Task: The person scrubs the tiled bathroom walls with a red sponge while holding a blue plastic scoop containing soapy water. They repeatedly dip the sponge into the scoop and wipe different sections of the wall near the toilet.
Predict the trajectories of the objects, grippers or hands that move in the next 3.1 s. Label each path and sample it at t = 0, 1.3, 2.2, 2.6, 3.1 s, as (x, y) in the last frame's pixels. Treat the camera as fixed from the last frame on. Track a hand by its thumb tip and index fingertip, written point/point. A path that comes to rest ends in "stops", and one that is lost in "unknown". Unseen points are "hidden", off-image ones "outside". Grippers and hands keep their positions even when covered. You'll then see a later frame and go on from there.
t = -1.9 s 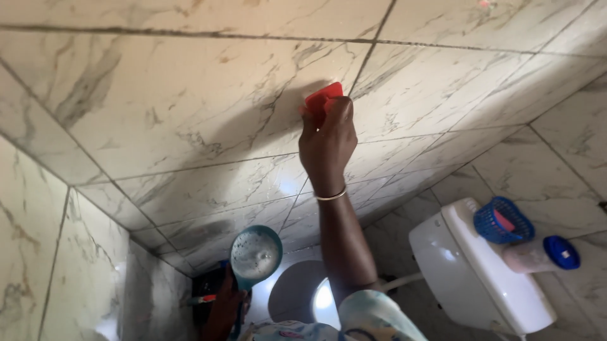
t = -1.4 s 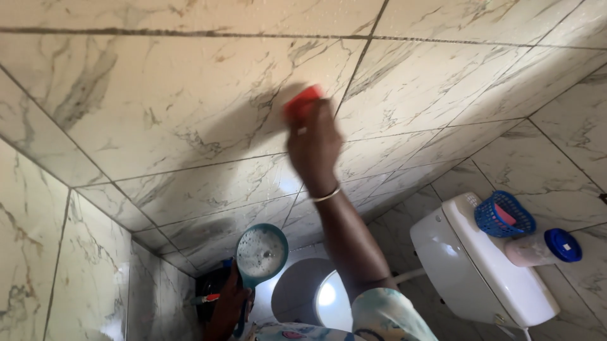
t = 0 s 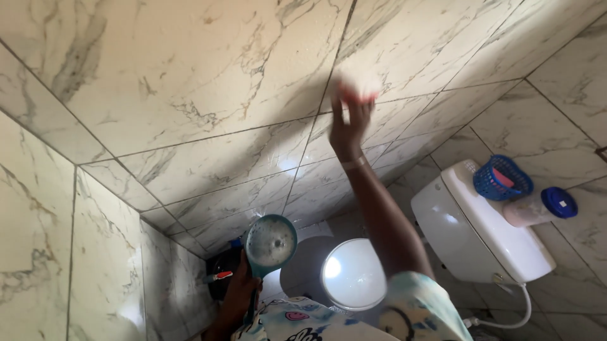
red scrubbing sponge brush: (356, 95) (260, 252) stops
blue plastic scoop: (270, 242) (258, 244) (260, 245) stops
right hand: (335, 100)/(340, 92) (263, 239)/(263, 235) (297, 64)/(304, 104) (297, 62)/(302, 102) (295, 63)/(297, 99)

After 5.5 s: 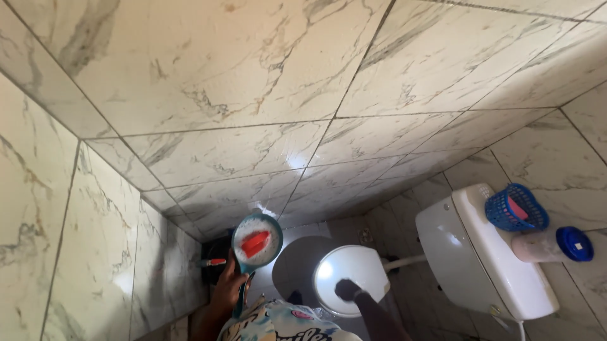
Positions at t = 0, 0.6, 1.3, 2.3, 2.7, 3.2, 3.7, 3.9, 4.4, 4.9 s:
red scrubbing sponge brush: (255, 243) (264, 245) (269, 232) (341, 103) (284, 127) (309, 111) (299, 116) (310, 100) (280, 107) (264, 36)
blue plastic scoop: (257, 240) (272, 236) (269, 234) (268, 239) (268, 239) (264, 237) (268, 237) (268, 240) (267, 235) (268, 230)
left hand: (246, 276)/(245, 254) (257, 270)/(245, 244) (257, 271)/(245, 241) (254, 274)/(242, 245) (254, 272)/(243, 243) (253, 273)/(240, 246) (254, 272)/(241, 244) (253, 273)/(241, 246) (252, 269)/(243, 242) (254, 265)/(244, 238)
right hand: (329, 286)/(330, 287) (268, 253)/(266, 234) (271, 241)/(269, 230) (329, 124)/(335, 129) (290, 132)/(280, 132) (293, 121)/(285, 127) (303, 115)/(299, 120) (309, 110)/(297, 114) (299, 91)/(286, 99) (282, 37)/(274, 42)

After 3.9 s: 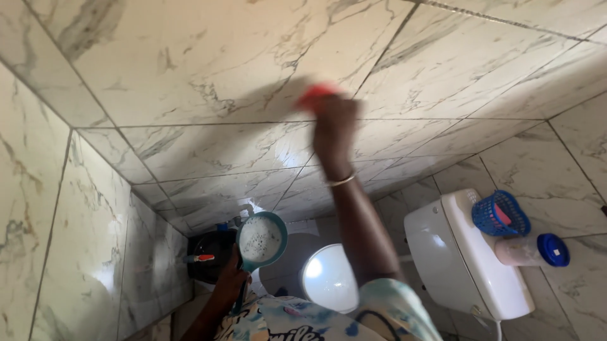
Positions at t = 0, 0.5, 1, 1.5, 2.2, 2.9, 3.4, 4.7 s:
red scrubbing sponge brush: (318, 98) (288, 103) (277, 30) (346, 5) (221, 88) (146, 90) (122, 117) outside
blue plastic scoop: (262, 239) (261, 233) (261, 228) (257, 238) (253, 234) (242, 235) (236, 238) (234, 239)
left hand: (247, 272)/(234, 244) (246, 268)/(236, 240) (246, 263)/(237, 236) (243, 271)/(230, 245) (240, 273)/(230, 247) (234, 276)/(218, 249) (230, 277)/(210, 254) (230, 279)/(209, 255)
right hand: (316, 107)/(304, 111) (308, 88)/(294, 95) (296, 33)/(286, 37) (329, 16)/(337, 40) (234, 86)/(243, 89) (155, 94)/(154, 81) (130, 132)/(127, 120) outside

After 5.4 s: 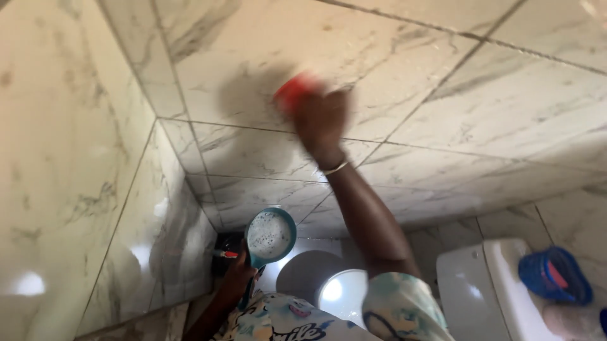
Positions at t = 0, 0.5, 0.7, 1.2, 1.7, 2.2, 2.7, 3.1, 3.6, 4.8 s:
red scrubbing sponge brush: (297, 93) (319, 133) (384, 133) (349, 136) (392, 144) (390, 151) (387, 149) (402, 152) (360, 209) (305, 248)
blue plastic scoop: (270, 236) (276, 238) (274, 236) (275, 231) (274, 231) (282, 240) (281, 239) (282, 234) (280, 237) (312, 248)
left hand: (253, 271)/(242, 242) (257, 270)/(249, 237) (254, 269)/(247, 237) (253, 266)/(246, 235) (252, 264)/(247, 234) (258, 267)/(260, 232) (259, 267)/(256, 235) (256, 265)/(255, 232) (255, 268)/(255, 236) (285, 270)/(293, 241)
right hand: (289, 104)/(295, 101) (327, 131)/(329, 136) (364, 130)/(362, 138) (359, 134)/(360, 146) (388, 136)/(378, 147) (389, 140)/(386, 149) (398, 141)/(394, 155) (399, 144)/(391, 157) (372, 195)/(362, 208) (303, 264)/(307, 253)

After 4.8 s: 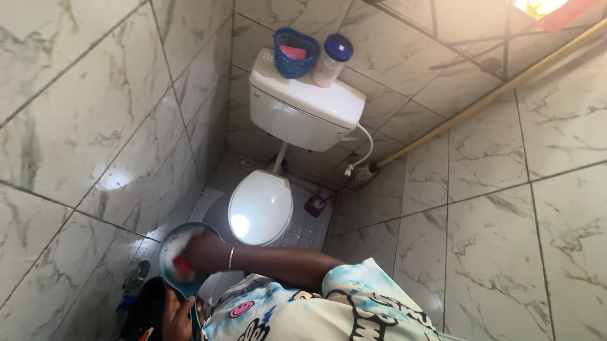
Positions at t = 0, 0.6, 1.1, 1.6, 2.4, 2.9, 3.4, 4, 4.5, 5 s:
red scrubbing sponge brush: (182, 265) (187, 257) (182, 264) (184, 262) (193, 249) (199, 240) (175, 259) (184, 268) (171, 299) (148, 296)
blue plastic scoop: (189, 254) (194, 254) (184, 264) (191, 253) (185, 254) (182, 252) (180, 256) (173, 259) (179, 270) (143, 292)
left hand: (193, 299)/(171, 274) (202, 295)/(179, 271) (203, 304)/(182, 284) (204, 287)/(209, 284) (199, 286)/(204, 283) (195, 289)/(199, 284) (195, 292)/(202, 286) (193, 294)/(201, 290) (201, 306)/(207, 304) (175, 317)/(185, 313)
right hand: (197, 273)/(190, 263) (196, 270)/(193, 260) (200, 275)/(187, 265) (196, 273)/(172, 257) (188, 274)/(173, 262) (187, 276)/(163, 268) (184, 269)/(164, 267) (192, 278)/(179, 280) (178, 306)/(176, 307) (35, 227)/(33, 234)

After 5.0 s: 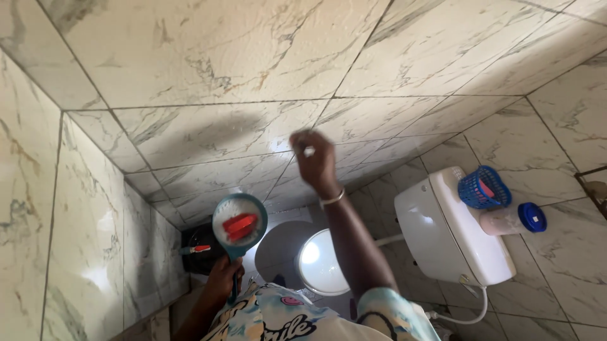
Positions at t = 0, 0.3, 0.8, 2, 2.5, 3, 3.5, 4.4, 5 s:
red scrubbing sponge brush: (240, 226) (235, 231) (233, 225) (247, 218) (270, 217) (262, 201) (251, 225) (249, 237) (264, 204)
blue plastic scoop: (240, 221) (235, 228) (234, 224) (246, 214) (270, 213) (263, 200) (255, 225) (258, 233) (253, 231)
left hand: (241, 257)/(244, 262) (236, 261)/(241, 265) (238, 258)/(240, 264) (244, 251)/(246, 257) (237, 232)/(244, 242) (309, 283)/(315, 274) (287, 231)/(286, 227) (240, 257)/(238, 264) (247, 256)/(242, 264)
right hand: (294, 140)/(292, 142) (295, 48)/(307, 21) (293, 56)/(305, 22) (264, 193)/(266, 185) (281, 198)/(272, 192) (273, 190)/(272, 192) (270, 218)/(267, 218) (255, 247)/(254, 235) (251, 220)/(248, 216)

